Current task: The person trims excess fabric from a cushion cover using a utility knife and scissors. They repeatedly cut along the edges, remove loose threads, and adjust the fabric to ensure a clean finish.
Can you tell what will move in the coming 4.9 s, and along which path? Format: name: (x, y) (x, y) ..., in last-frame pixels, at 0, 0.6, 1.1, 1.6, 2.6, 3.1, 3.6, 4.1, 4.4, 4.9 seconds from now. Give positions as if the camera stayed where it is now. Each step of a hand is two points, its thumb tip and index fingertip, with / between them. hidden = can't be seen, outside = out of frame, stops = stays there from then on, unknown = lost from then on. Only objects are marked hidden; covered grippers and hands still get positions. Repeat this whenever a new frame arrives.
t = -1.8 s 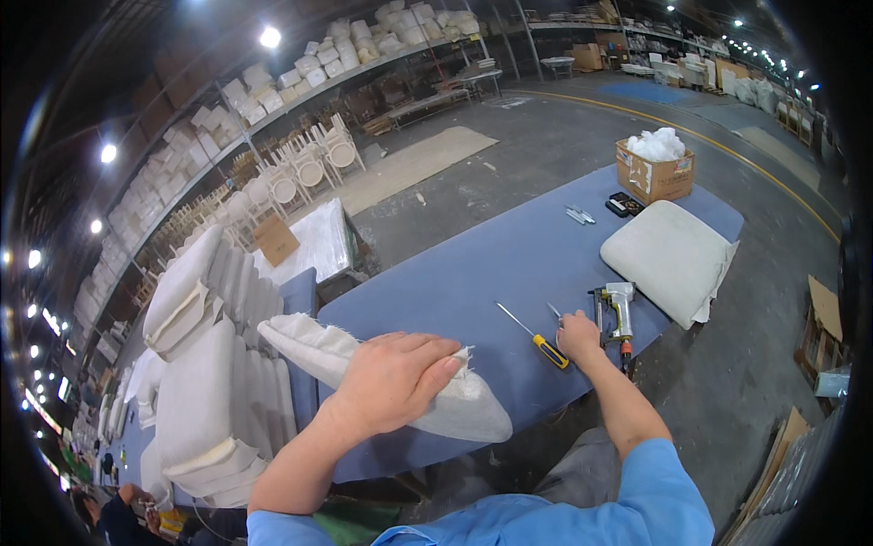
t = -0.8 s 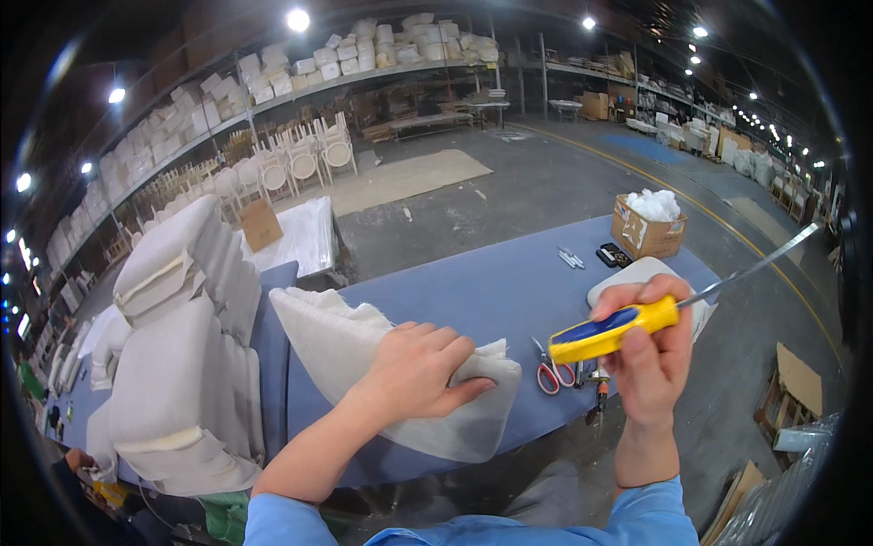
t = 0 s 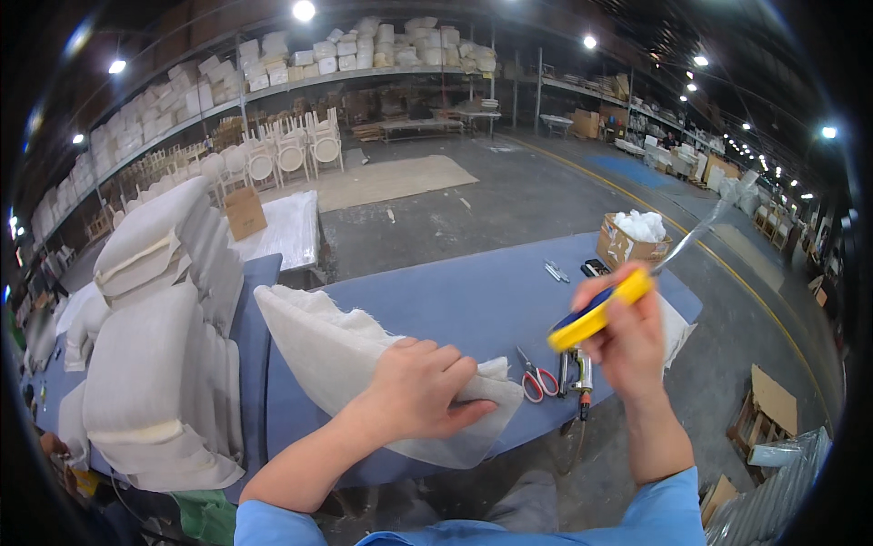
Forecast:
light grey fabric-covered seat cushion: (375, 375) (356, 379) (334, 393) (342, 390) (372, 373) (392, 429) (384, 437) (391, 433) (385, 434) (412, 426)
long yellow-handled screwdriver: (644, 278) (635, 299) (499, 360) (496, 363) (491, 368) stops
left hand: (484, 404)/(457, 382) (484, 413)/(458, 381) (485, 432)/(450, 408) (463, 394)/(468, 331) (213, 365)/(222, 352) (312, 510)/(329, 502) (299, 501)/(316, 498) (294, 502)/(311, 498) (300, 490)/(317, 489) (338, 489)/(354, 487)
right hand: (585, 317)/(590, 290) (619, 311)/(616, 294) (504, 368)/(511, 355) (487, 435)/(488, 396) (570, 349)/(533, 320) (537, 421)/(513, 420) (505, 469)/(512, 454) (497, 432)/(501, 432) (500, 464)/(492, 473) (461, 453)/(455, 444)

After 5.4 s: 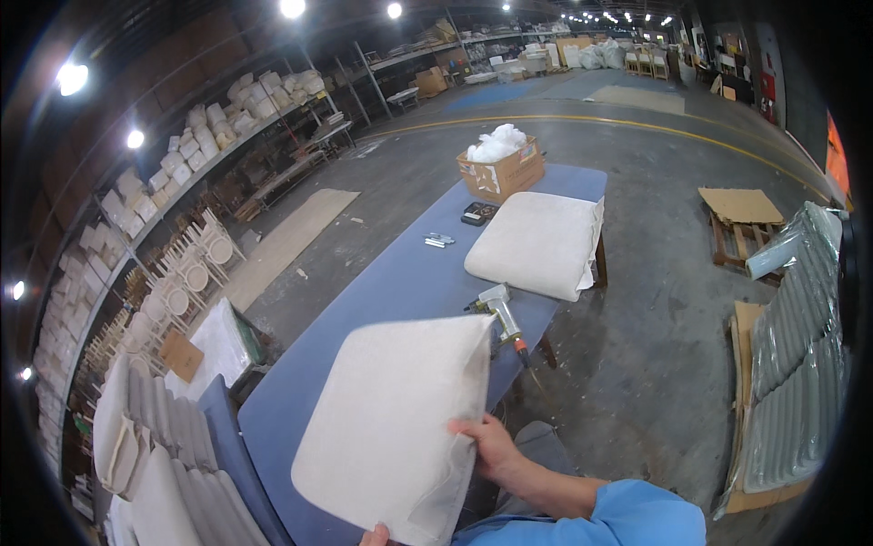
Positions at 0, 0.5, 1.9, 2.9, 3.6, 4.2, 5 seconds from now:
light grey fabric-covered seat cushion: (396, 423) (535, 269) (542, 224) stops
small black handheld device: (473, 218) (473, 218) (473, 218) (473, 218) (474, 222) (473, 236) (371, 344)
left hand: (373, 528)/(396, 520) (458, 446)/(439, 426) (462, 447)/(445, 425) (394, 434)/(379, 420) (392, 442)/(379, 429) (390, 429)/(376, 416) (369, 418)/(365, 407)
right hand: (450, 423)/(448, 413) (615, 273)/(599, 263) (571, 375)/(574, 366) (469, 218)/(469, 212) (480, 228)/(480, 213) (477, 238)/(477, 220) (386, 303)/(367, 326)

